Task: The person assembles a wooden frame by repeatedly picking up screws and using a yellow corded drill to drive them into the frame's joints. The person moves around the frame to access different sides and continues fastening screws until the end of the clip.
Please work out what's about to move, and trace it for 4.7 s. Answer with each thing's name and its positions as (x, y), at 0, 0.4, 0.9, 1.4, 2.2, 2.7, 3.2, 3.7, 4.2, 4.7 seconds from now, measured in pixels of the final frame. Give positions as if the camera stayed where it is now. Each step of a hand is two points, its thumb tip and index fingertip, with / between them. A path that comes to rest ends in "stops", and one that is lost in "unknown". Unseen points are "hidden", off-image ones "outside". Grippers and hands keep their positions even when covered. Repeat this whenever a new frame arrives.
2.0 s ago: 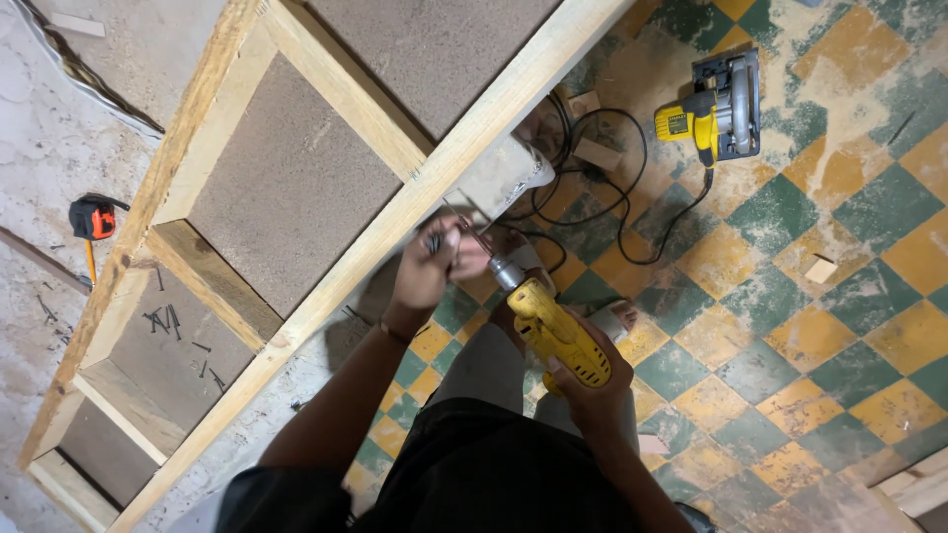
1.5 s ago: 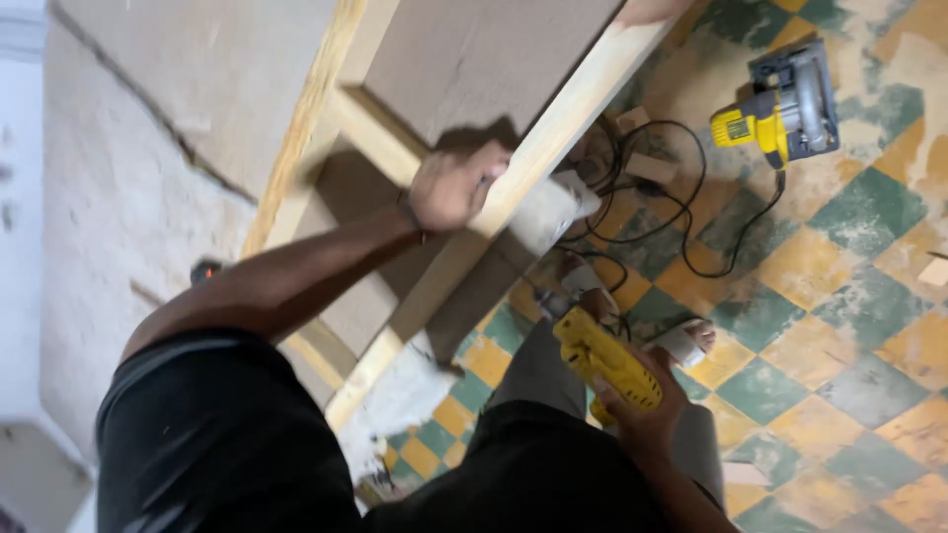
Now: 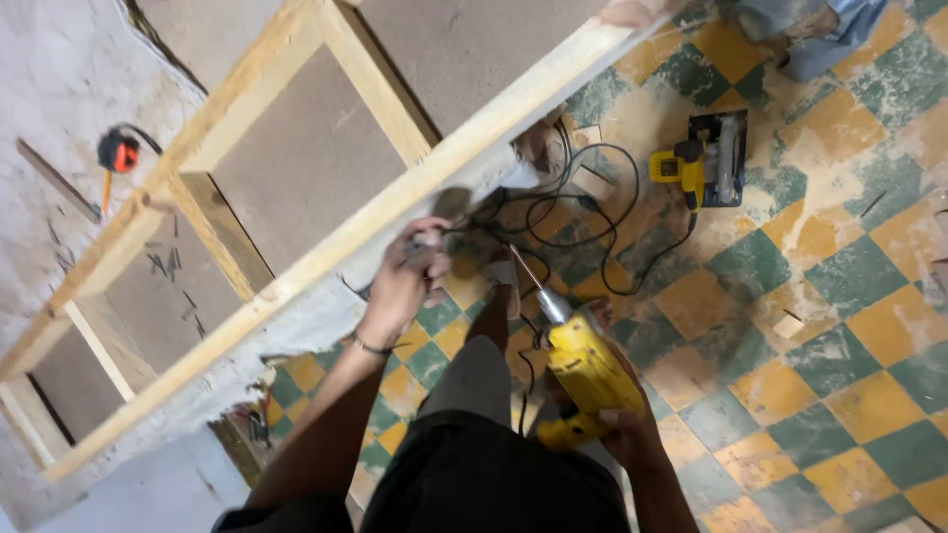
yellow corded drill: (590, 376) (572, 341) (543, 330) (528, 313) (501, 301) (484, 291) (549, 356) (555, 377) (506, 319) (496, 299)
handful of black screws: (415, 246) (435, 229) (432, 223) (431, 194) hidden hidden (439, 257) (434, 253) (414, 189) (407, 168)
left hand: (421, 236)/(434, 209) (454, 216)/(464, 208) (456, 210)/(467, 208) (451, 187)/(462, 185) (438, 87)/(452, 84) (437, 89)/(444, 91) (451, 251)/(470, 238) (455, 245)/(466, 243) (436, 179)/(449, 165) (428, 161)/(439, 162)
right hand: (588, 399)/(587, 328) (572, 378)/(588, 314) (527, 360)/(556, 318) (521, 333)/(556, 305) (501, 322)/(522, 289) (483, 308)/(503, 275) (571, 391)/(546, 345) (578, 424)/(566, 349) (500, 345)/(531, 313) (490, 328)/(521, 293)

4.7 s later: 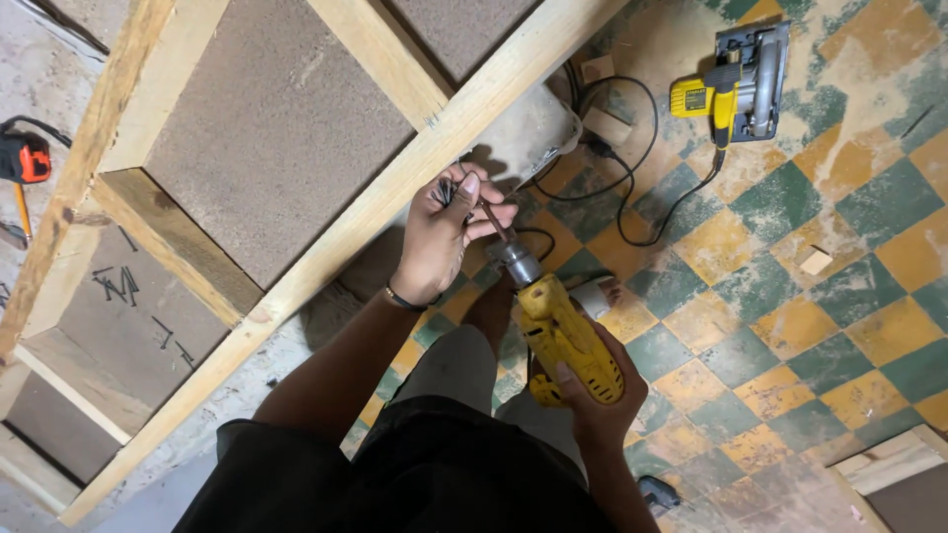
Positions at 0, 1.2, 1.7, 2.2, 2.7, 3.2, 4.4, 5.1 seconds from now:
yellow corded drill: (564, 336) (510, 303) (763, 319) outside outside outside outside outside
handful of black screws: (444, 191) hidden (592, 150) (888, 53) outside outside hidden outside
left hand: (471, 180)/(483, 177) (462, 15)/(447, 33) (606, 143)/(612, 138) (935, 27)/outside outside outside unknown
right hand: (563, 374)/(592, 325) (499, 340)/(534, 279) (829, 362)/(787, 279) outside outside outside outside outside

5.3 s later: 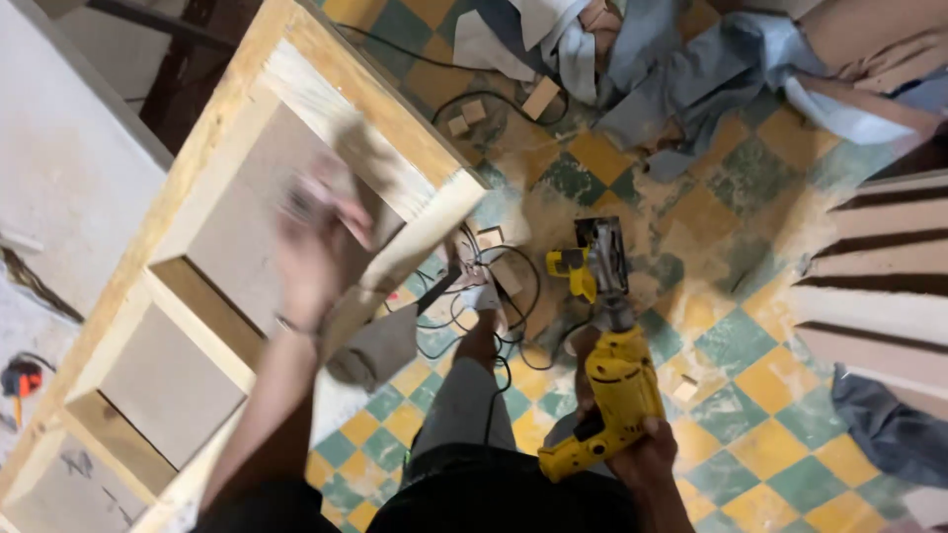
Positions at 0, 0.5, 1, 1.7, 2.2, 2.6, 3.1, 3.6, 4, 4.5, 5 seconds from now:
yellow corded drill: (621, 385) (659, 382) (623, 342) (624, 319) (604, 289) (586, 274) (553, 262) (659, 339) (702, 356) (626, 340) (584, 295)
handful of black screws: (302, 201) (521, 259) (496, 230) (478, 206) hidden hidden hidden (522, 256) (548, 225) (503, 209) (449, 192)
left hand: (322, 180)/(342, 158) (540, 249)/(555, 235) (520, 224)/(532, 213) (500, 199)/(507, 196) outside outside outside (526, 244)/(535, 236) (558, 209)/(573, 203) (516, 194)/(525, 192) (465, 179)/(471, 172)
right hand: (647, 419)/(610, 373) (680, 431)/(662, 356) (638, 371)/(650, 339) (629, 344)/(654, 309) (607, 319)/(628, 273) (586, 307)/(608, 255) (561, 299)/(572, 243) (677, 367)/(654, 331) (723, 395)/(707, 323) (610, 364)/(640, 320) (579, 312)/(612, 285)

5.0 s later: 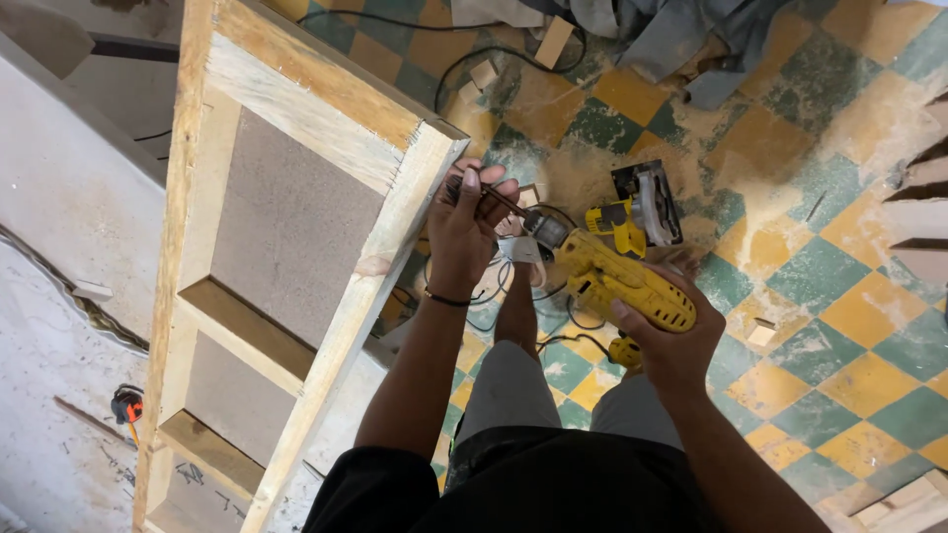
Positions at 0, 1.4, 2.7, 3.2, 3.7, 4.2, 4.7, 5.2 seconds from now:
yellow corded drill: (618, 283) (549, 243) (557, 256) (510, 266) (587, 294) (581, 274) (579, 262) (585, 235)
left hand: (467, 174)/(473, 164) outside outside outside unknown
right hand: (613, 303)/(648, 266) (552, 280)/(576, 242) (559, 285)/(582, 241) (521, 295)/(538, 243) (606, 325)/(608, 280) (588, 305)/(602, 259) (584, 291)/(603, 249) (582, 270)/(604, 216)

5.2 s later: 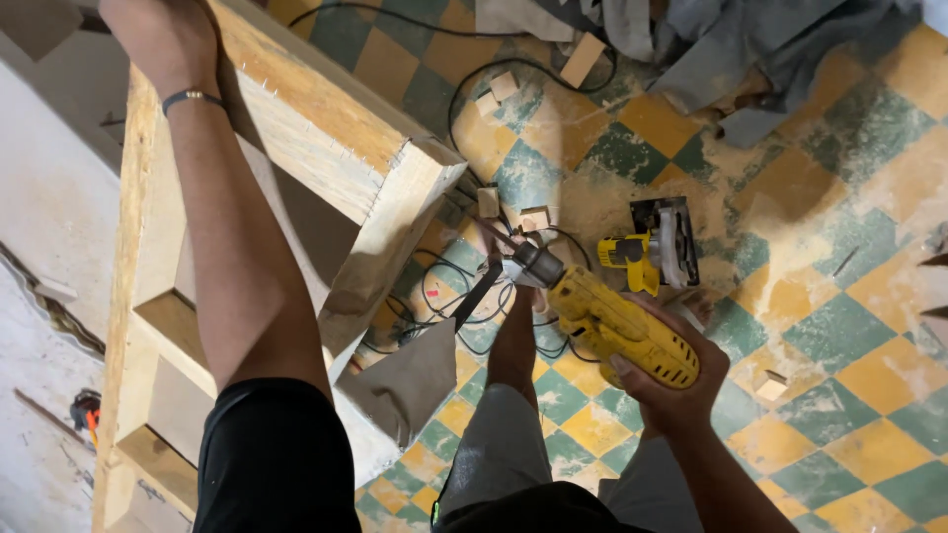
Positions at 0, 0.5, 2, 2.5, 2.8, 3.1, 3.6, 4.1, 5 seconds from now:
yellow corded drill: (616, 326) (553, 318) outside outside outside outside outside outside outside
handful of black screws: hidden hidden (430, 145) (466, 166) (457, 150) (478, 123) (514, 77) (549, 32) outside
left hand: (257, 107)/(268, 97) (250, 36)/(267, 29) (396, 110)/(400, 89) (446, 144)/(433, 139) (444, 117)/(450, 113) (339, 235)/(339, 233) (343, 237)/(361, 233) (517, 13)/outside outside
right hand: (610, 367)/(640, 308) (567, 355)/(590, 289) outside outside outside outside outside outside outside

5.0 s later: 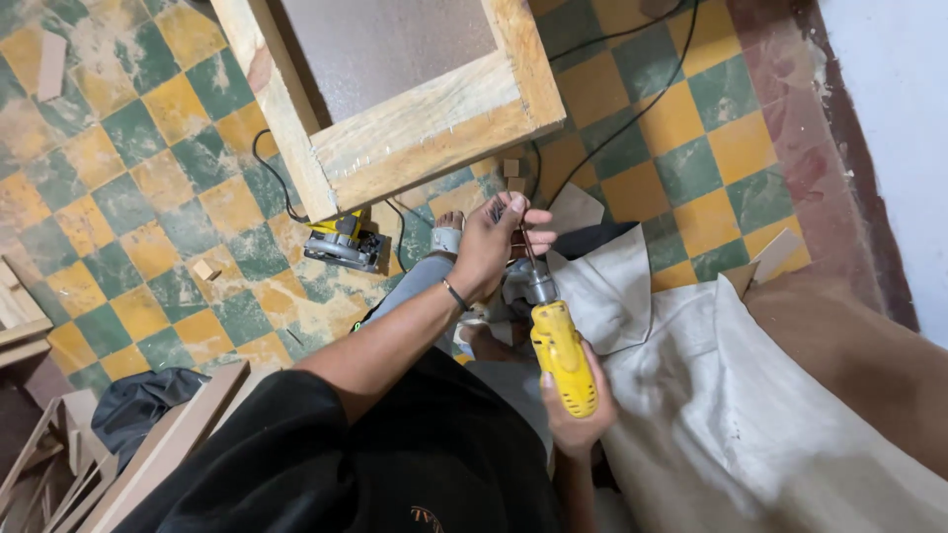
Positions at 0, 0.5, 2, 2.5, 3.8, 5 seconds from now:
yellow corded drill: (560, 354) (543, 320) (562, 344) (550, 331) (524, 256) (303, 198)
handful of black screws: (496, 212) (478, 172) (476, 202) (482, 184) hidden hidden
left hand: (516, 203)/(522, 209) (499, 167)/(507, 169) (500, 196)/(504, 199) (505, 177)/(513, 177) (467, 22)/(481, 38) (243, 260)/(267, 271)
right hand: (550, 378)/(584, 346) (532, 337)/(570, 311) (555, 374)/(584, 339) (542, 355)/(575, 322) (516, 290)/(544, 262) (330, 207)/(305, 199)

